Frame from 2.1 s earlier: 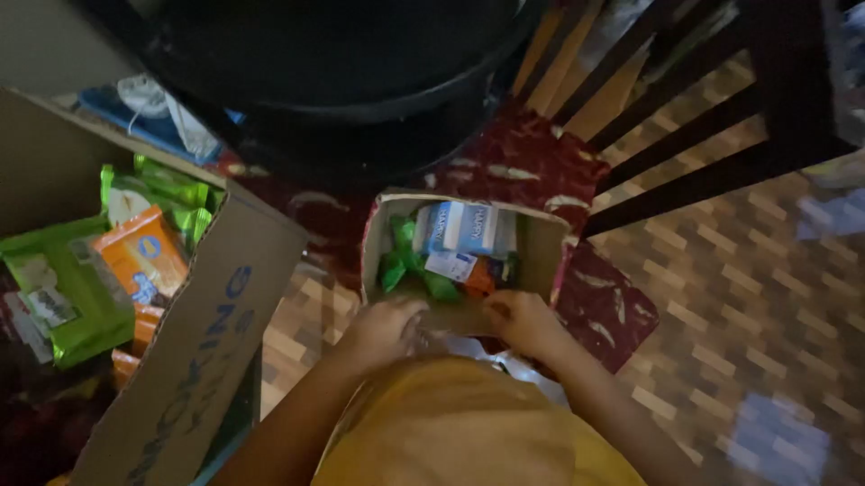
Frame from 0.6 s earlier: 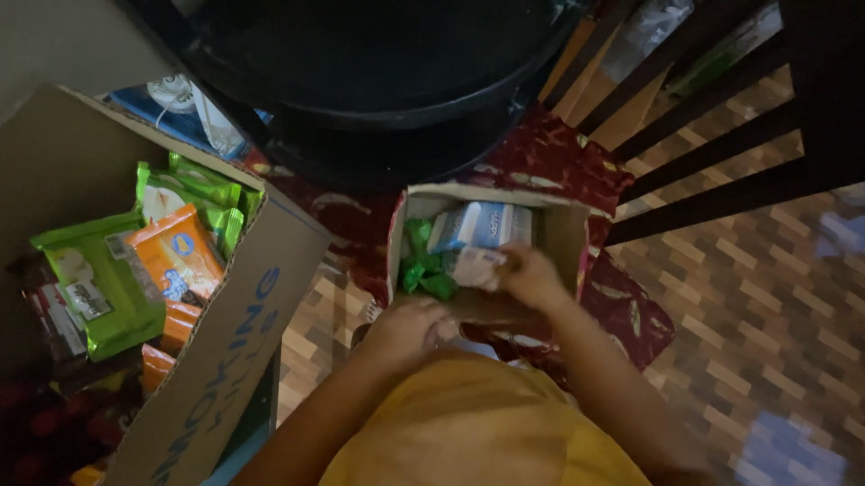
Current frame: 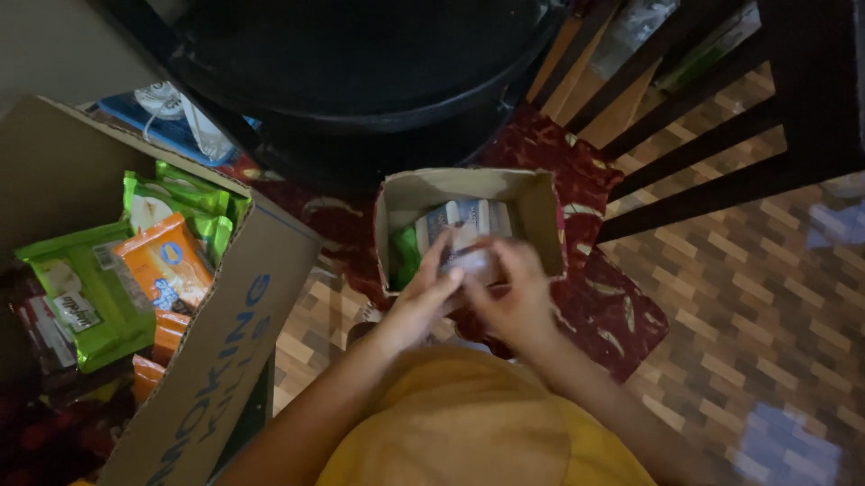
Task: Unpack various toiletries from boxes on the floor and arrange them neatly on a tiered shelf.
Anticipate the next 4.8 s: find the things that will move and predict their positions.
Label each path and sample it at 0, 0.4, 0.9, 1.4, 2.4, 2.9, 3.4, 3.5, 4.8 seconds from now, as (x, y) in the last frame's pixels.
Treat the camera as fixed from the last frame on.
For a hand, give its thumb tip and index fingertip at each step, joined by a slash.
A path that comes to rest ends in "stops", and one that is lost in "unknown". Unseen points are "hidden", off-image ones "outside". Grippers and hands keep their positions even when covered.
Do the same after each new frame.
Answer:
white Safeguard soap box: (468, 263) (438, 271) (454, 280) (478, 261) outside outside outside outside outside
left hand: (454, 271)/(448, 233) (416, 268)/(431, 251) (445, 293)/(435, 252) (471, 294)/(460, 228) outside outside outside outside outside
right hand: (470, 277)/(486, 239) (482, 284)/(484, 239) (488, 268)/(491, 243) (507, 280)/(502, 244) outside outside outside outside outside

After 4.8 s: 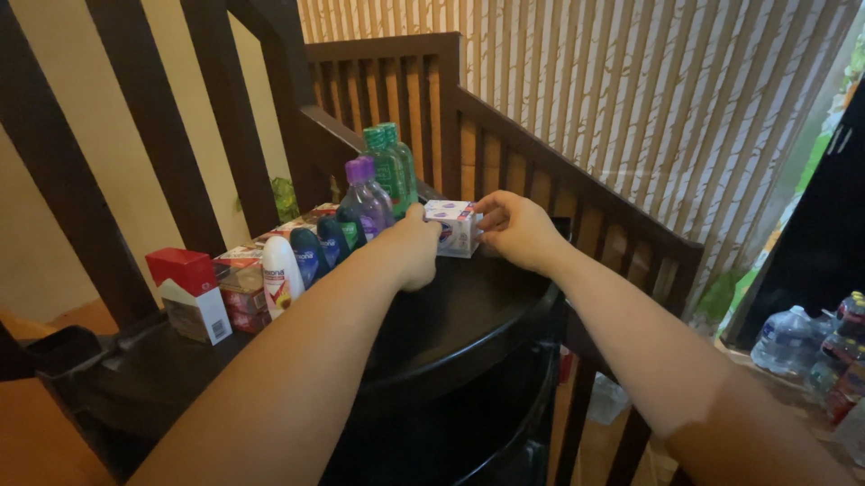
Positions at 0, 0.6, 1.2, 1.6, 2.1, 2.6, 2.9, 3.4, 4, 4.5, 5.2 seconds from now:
white Safeguard soap box: (451, 234) (450, 234) (445, 267) stops
left hand: (419, 263)/(436, 234) (419, 256)/(433, 222) (515, 327)/(540, 271) outside/(581, 434) outside outside outside outside outside outside outside
right hand: (481, 239)/(475, 214) (502, 225)/(494, 206) (561, 290)/(548, 271) (629, 429)/(616, 413) outside outside outside outside outside outside outside

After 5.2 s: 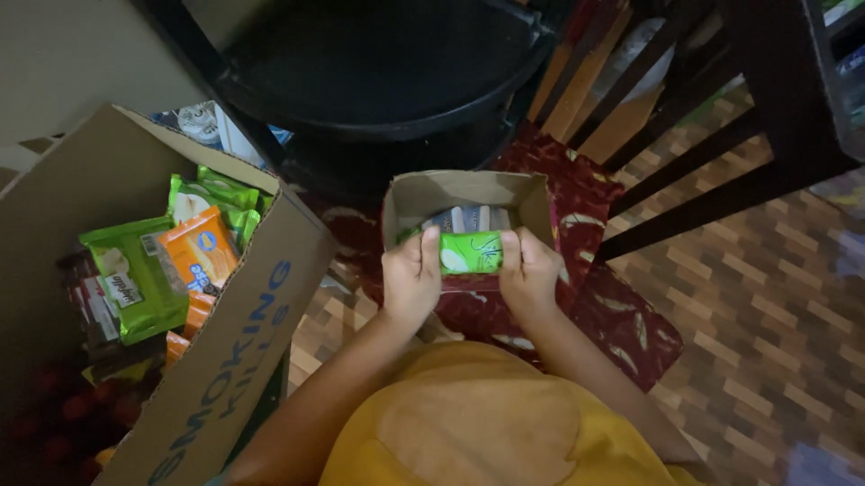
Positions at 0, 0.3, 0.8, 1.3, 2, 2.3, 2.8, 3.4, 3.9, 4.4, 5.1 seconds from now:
green Silka soap packet: (470, 252) (477, 249) (510, 275) (495, 231) (514, 127) outside outside outside outside outside outside
left hand: (434, 229)/(433, 251) (435, 223)/(443, 249) (483, 267)/(494, 253) (494, 258)/(489, 237) (502, 163)/(504, 140) outside outside outside outside outside outside
right hand: (506, 231)/(511, 250) (514, 227)/(517, 251) (525, 237)/(530, 252) (522, 221)/(515, 214) (560, 93)/(559, 87) outside unknown

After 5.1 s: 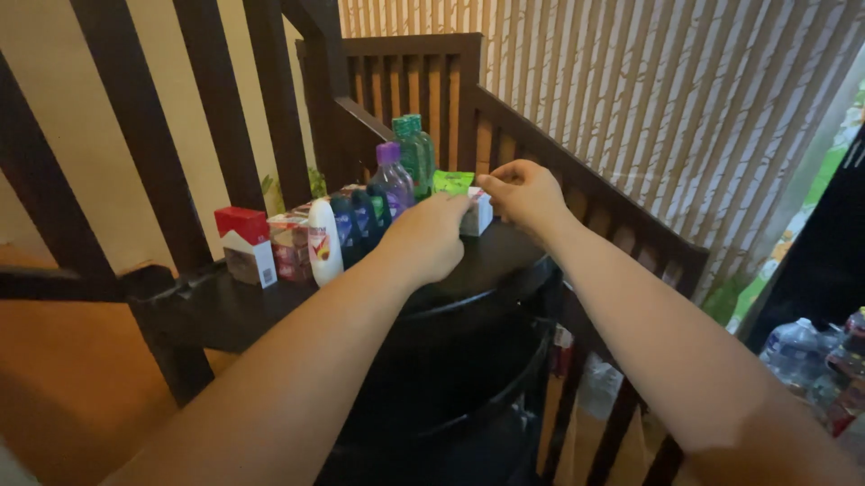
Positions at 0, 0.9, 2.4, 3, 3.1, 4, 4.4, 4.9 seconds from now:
green Silka soap packet: (451, 192) (477, 243) hidden hidden hidden hidden hidden hidden
left hand: (450, 234)/(472, 203) (529, 388)/(562, 354) outside outside outside outside outside outside
right hand: (479, 179)/(489, 181) (584, 347)/(573, 344) outside outside outside outside outside outside

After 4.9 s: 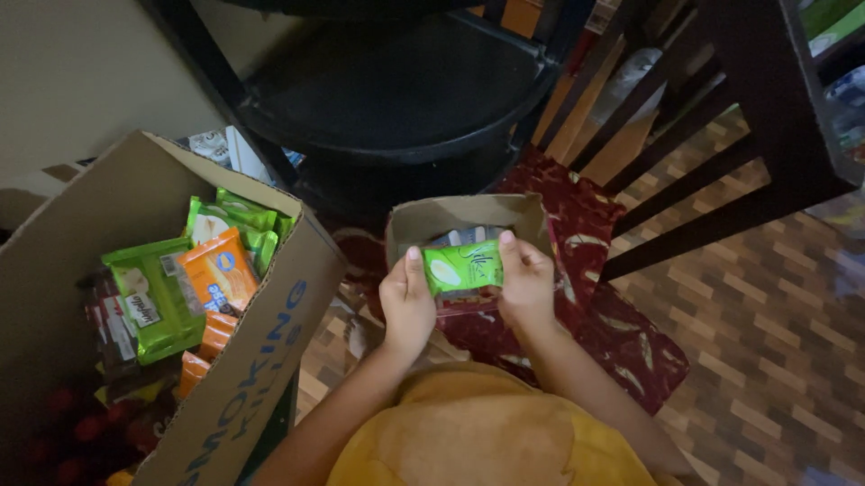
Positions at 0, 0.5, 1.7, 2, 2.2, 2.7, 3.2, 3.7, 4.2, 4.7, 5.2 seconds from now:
green Silka soap packet: (462, 266) (500, 274) (527, 275) (523, 289) (526, 284) (543, 270) (524, 269) (519, 267) (524, 246) (517, 256) (500, 201)
left hand: (413, 252)/(437, 260) (481, 275)/(476, 237) (521, 267)/(522, 252) (538, 259)/(536, 251) (537, 245)/(537, 244) (519, 240)/(525, 236) (514, 245)/(520, 248) (509, 245)/(514, 246) (519, 279)/(518, 263) (512, 288)/(508, 270) (498, 230)/(498, 215)
right hand: (510, 236)/(488, 253) (510, 230)/(512, 249) (551, 271)/(545, 258) (535, 284)/(531, 272) (539, 278)/(534, 270) (558, 271)/(560, 252) (537, 274)/(546, 254) (553, 249)/(543, 248) (574, 212)/(567, 217) (540, 202)/(532, 204) (541, 156)/(542, 169)

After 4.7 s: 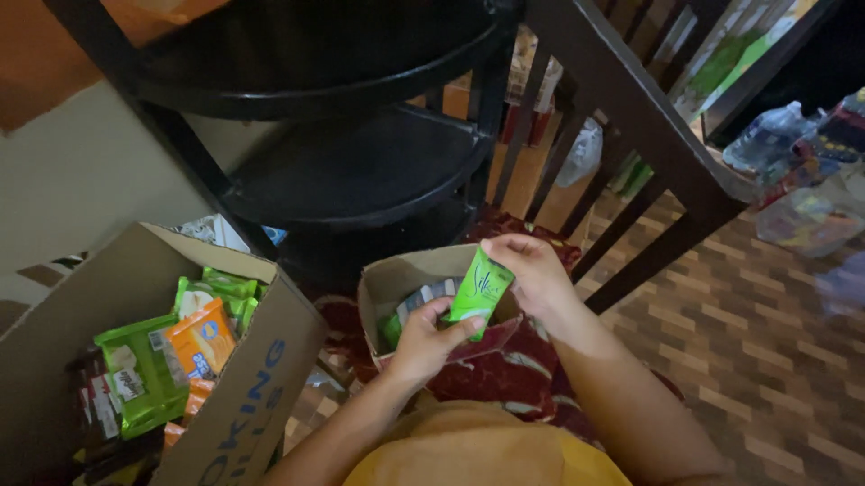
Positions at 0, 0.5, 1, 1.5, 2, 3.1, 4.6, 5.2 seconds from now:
green Silka soap packet: (478, 293) (453, 246) (431, 44) outside outside outside outside outside
left hand: (478, 323)/(475, 308) (453, 273)/(454, 259) (412, 126)/(407, 83) outside outside outside outside outside
right hand: (490, 242)/(485, 245) (483, 203)/(487, 214) outside outside outside outside outside outside

